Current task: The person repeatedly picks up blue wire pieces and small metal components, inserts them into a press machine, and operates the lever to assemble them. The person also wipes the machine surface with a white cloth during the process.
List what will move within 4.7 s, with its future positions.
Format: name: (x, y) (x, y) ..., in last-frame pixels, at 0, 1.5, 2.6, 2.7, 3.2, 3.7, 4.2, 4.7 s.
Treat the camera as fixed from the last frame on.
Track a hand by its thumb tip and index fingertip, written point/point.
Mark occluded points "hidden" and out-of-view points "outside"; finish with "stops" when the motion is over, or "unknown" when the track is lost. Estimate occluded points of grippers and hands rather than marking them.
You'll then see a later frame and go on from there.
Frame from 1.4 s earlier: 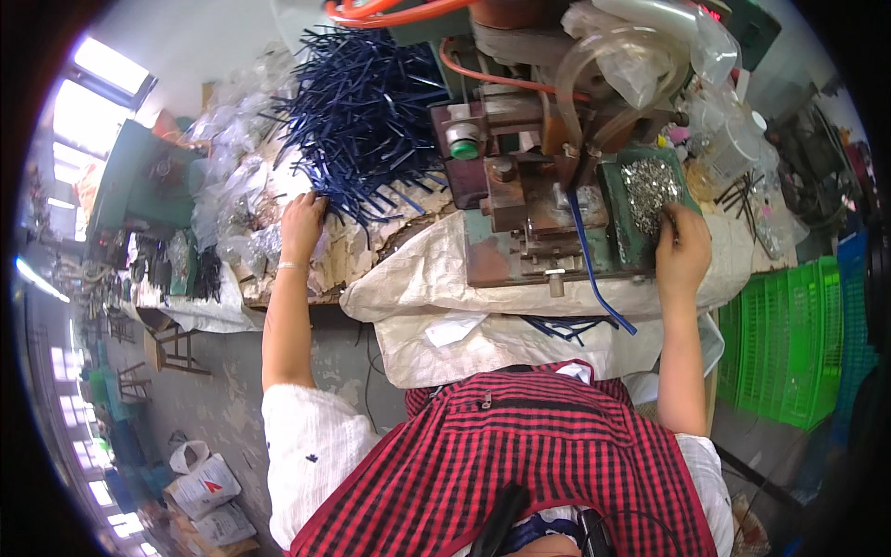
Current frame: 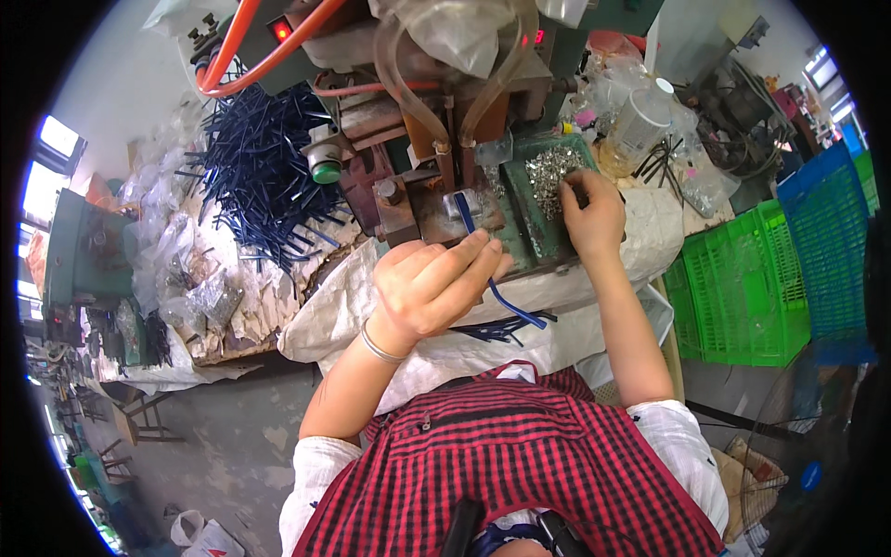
blue plastic strip with bent end: hidden hidden hidden hidden hidden hidden (461, 279) (484, 267)
left hand: (491, 260)/(494, 250) (293, 226)/(292, 222) (444, 312)/(454, 298) (345, 315)/(347, 303) (300, 246)/(306, 237) (296, 228)/(292, 226) (464, 285)/(459, 274) (474, 294)/(480, 287)
right hand: (566, 185)/(574, 181) (475, 190)/(478, 162) (554, 182)/(555, 174) (568, 186)/(570, 178) (597, 208)/(596, 198) (479, 192)/(488, 165) (524, 196)/(524, 165) (535, 180)/(538, 174)

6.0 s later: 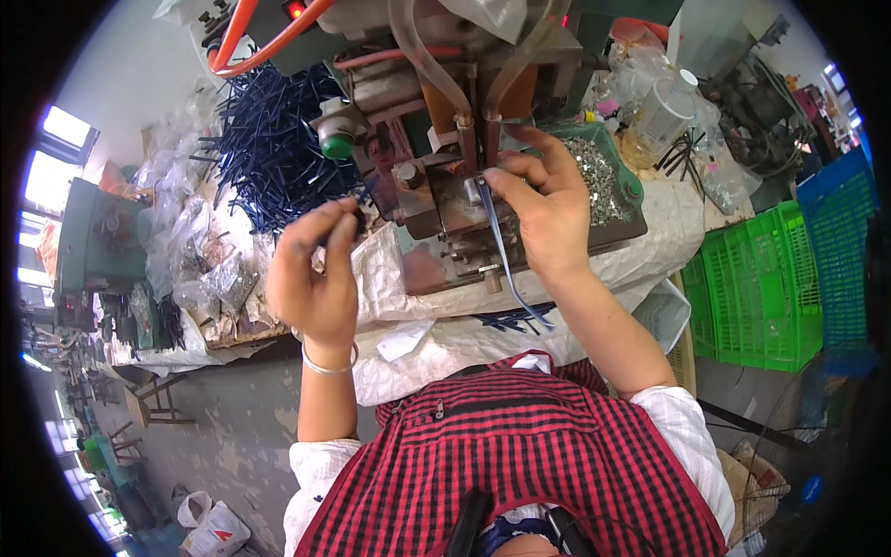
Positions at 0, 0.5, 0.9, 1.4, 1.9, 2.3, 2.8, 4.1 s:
blue plastic strip with bent end: hidden hidden hidden hidden (339, 214) (405, 268) (503, 255) (501, 253)
left hand: (348, 218)/(332, 211) (514, 261)/(517, 255) (388, 290)/(390, 284) (328, 218)/(329, 212) (329, 205)/(329, 205) (422, 260)/(408, 254) (511, 264)/(513, 259) (327, 209)/(342, 218)
right hand: (493, 175)/(510, 134) (582, 186)/(588, 169) (617, 179)/(619, 178) (599, 185)/(604, 178) (497, 175)/(501, 156) (490, 182)/(502, 135) (570, 187)/(574, 175) (501, 174)/(509, 149)

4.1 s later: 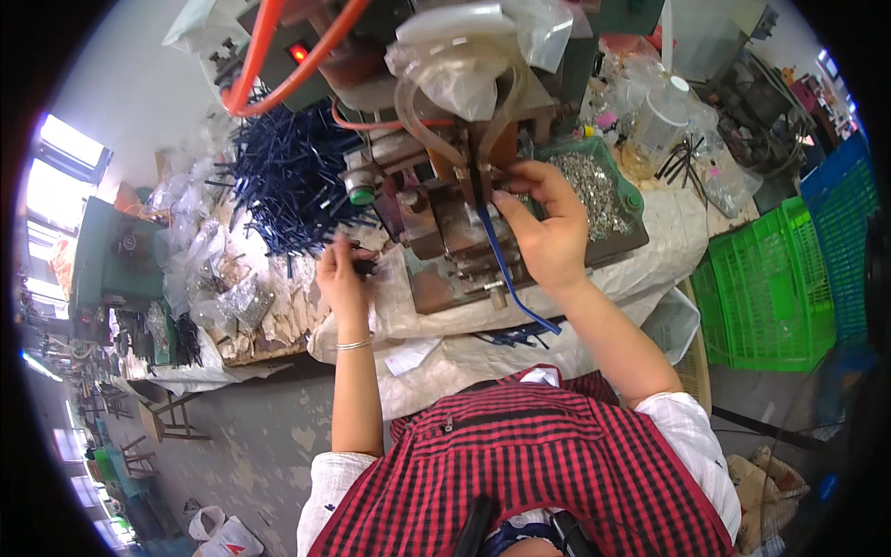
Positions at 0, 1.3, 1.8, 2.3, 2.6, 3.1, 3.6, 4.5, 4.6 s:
blue plastic strip with bent end: (348, 246) (510, 276) (510, 276) (510, 276) (503, 285) hidden hidden hidden hidden
blue plastic strip with bent end: hidden hidden hidden hidden hidden (501, 290) (517, 275) (541, 267) (541, 267)
left hand: (339, 235)/(353, 242) (293, 249)/(291, 239) (319, 238)/(321, 236) (333, 223)/(334, 222) (345, 210)/(346, 209) (481, 282)/(484, 275) (506, 256)/(509, 252) (293, 251)/(293, 241) (299, 252)/(298, 242)
right hand: (500, 196)/(506, 172) (589, 196)/(590, 189) (614, 226)/(616, 217) (494, 199)/(507, 165) (489, 219)/(498, 168) (587, 210)/(594, 204) (601, 176)/(604, 168) (598, 196)/(596, 187) (609, 204)/(607, 195)

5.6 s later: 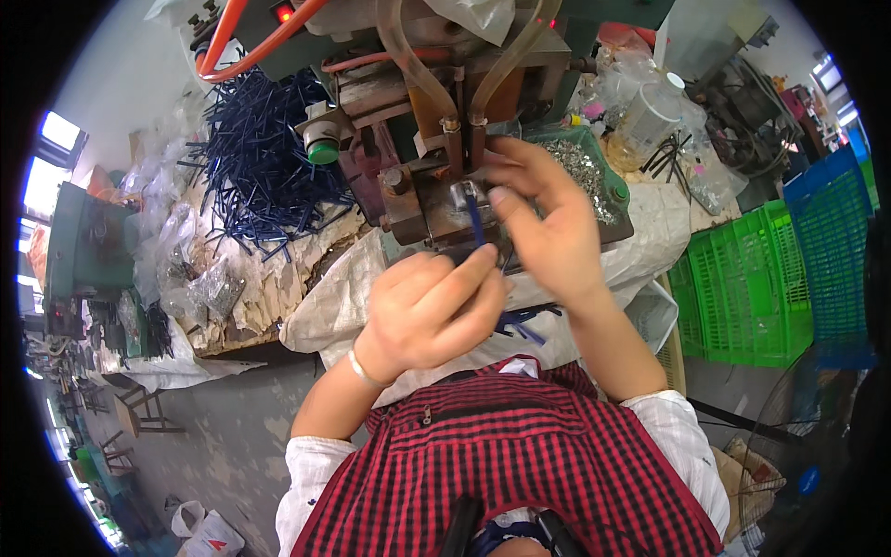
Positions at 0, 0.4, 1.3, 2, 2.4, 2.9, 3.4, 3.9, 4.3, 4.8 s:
blue plastic strip with bent end: (487, 273) (491, 259) (511, 258) (494, 261) hidden hidden hidden hidden hidden hidden
blue plastic strip with bent end: hidden hidden hidden (297, 211) (497, 256) (492, 263) (492, 263) (492, 263) hidden hidden
blue plastic strip with bent end: hidden hidden hidden hidden hidden hidden hidden (319, 219) (410, 277) (483, 257)
left hand: (482, 282)/(488, 279) (498, 267)/(501, 266) (326, 223)/(326, 221) (301, 215)/(301, 213) (504, 260)/(501, 256) (373, 308)/(374, 300) (295, 238)/(294, 232) (326, 219)/(324, 215) (435, 266)/(422, 259) (489, 264)/(497, 261)
right hand: (503, 186)/(503, 148) (543, 168)/(548, 161) (589, 194)/(586, 183) (470, 184)/(482, 138) (567, 188)/(571, 173) (574, 182)/(578, 175) (596, 202)/(598, 192) (484, 181)/(492, 151) (473, 184)/(484, 141) (524, 194)/(524, 185)

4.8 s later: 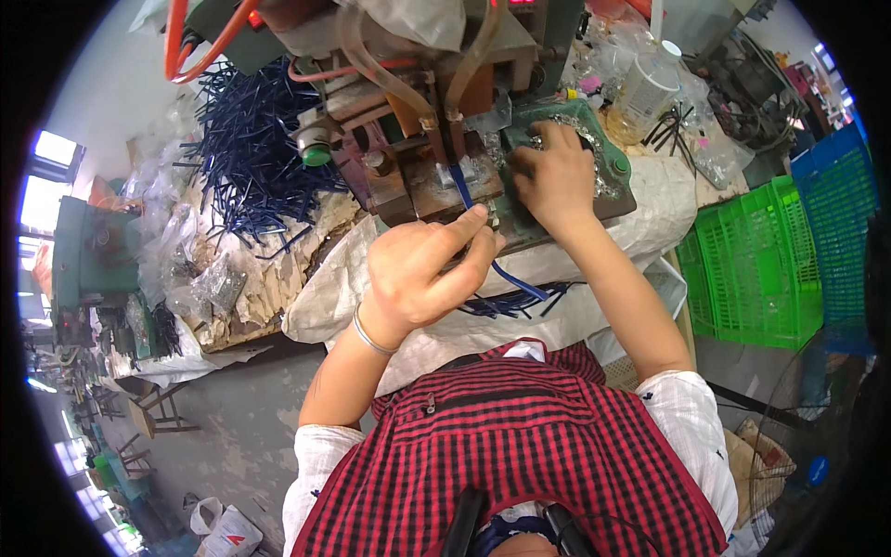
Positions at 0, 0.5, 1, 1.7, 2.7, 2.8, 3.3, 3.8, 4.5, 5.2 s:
blue plastic strip with bent end: hidden hidden hidden (286, 183) (513, 230) (513, 230) (513, 230) (482, 238) hidden hidden
blue plastic strip with bent end: hidden hidden hidden hidden hidden hidden hidden (263, 233) (479, 239) (476, 246)
left hand: (483, 243)/(488, 239) (276, 260)/(264, 246) (278, 250)/(278, 245) (311, 194)/(313, 195) (236, 213)/(219, 212) (232, 199)/(226, 207) (268, 240)/(266, 232) (275, 223)/(294, 214) (485, 192)/(517, 226) (255, 192)/(250, 182)
right hand: (522, 170)/(521, 162) (512, 159)/(514, 155) (584, 178)/(581, 168) (463, 166)/(474, 110) (585, 143)/(583, 134) (582, 143)/(580, 134) (595, 183)/(592, 171) (470, 155)/(484, 117) (572, 160)/(578, 155) (583, 162)/(583, 153)

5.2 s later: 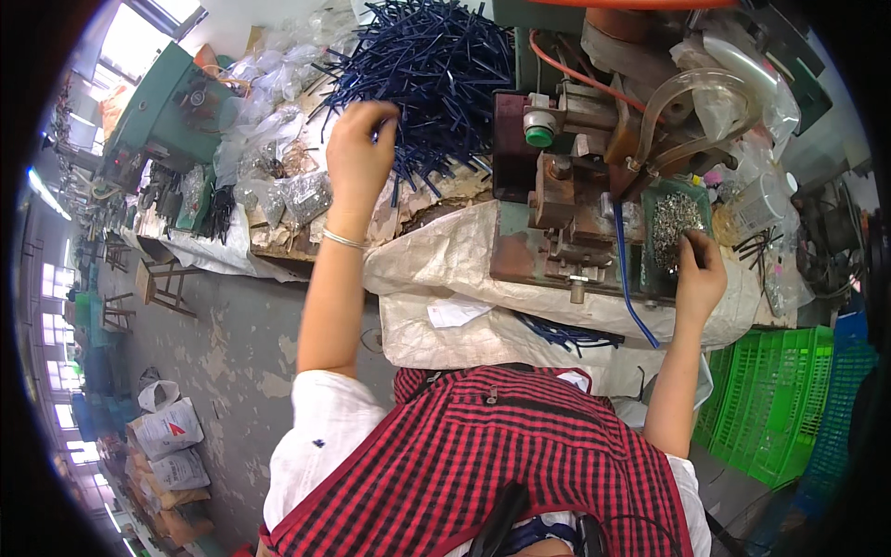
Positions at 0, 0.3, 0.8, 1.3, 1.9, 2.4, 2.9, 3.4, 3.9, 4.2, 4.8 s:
blue plastic strip with bent end: hidden hidden hidden (504, 116) (618, 273) (627, 275) (617, 276) (617, 276) (610, 272) hidden hidden
blue plastic strip with bent end: hidden hidden hidden hidden hidden hidden hidden hidden (464, 168) (622, 277) (610, 273)
left hand: (395, 127)/(395, 115) (404, 178)/(409, 168) (403, 153)/(405, 138) (504, 118)/(515, 104) (616, 240)/(632, 268) (626, 249)/(637, 275) (332, 160)/(334, 157) (384, 155)/(385, 136) (454, 165)/(457, 155) (611, 287)/(616, 278) (441, 230)/(441, 223)
right hand: (687, 242)/(690, 235) (692, 267)/(696, 259) (662, 198)/(660, 184) (618, 196)/(633, 154) (687, 284)/(699, 273) (666, 224)/(670, 206) (676, 213)/(678, 207) (693, 262)/(695, 250) (625, 196)/(644, 167) (653, 223)/(663, 195) (688, 236)/(695, 228)

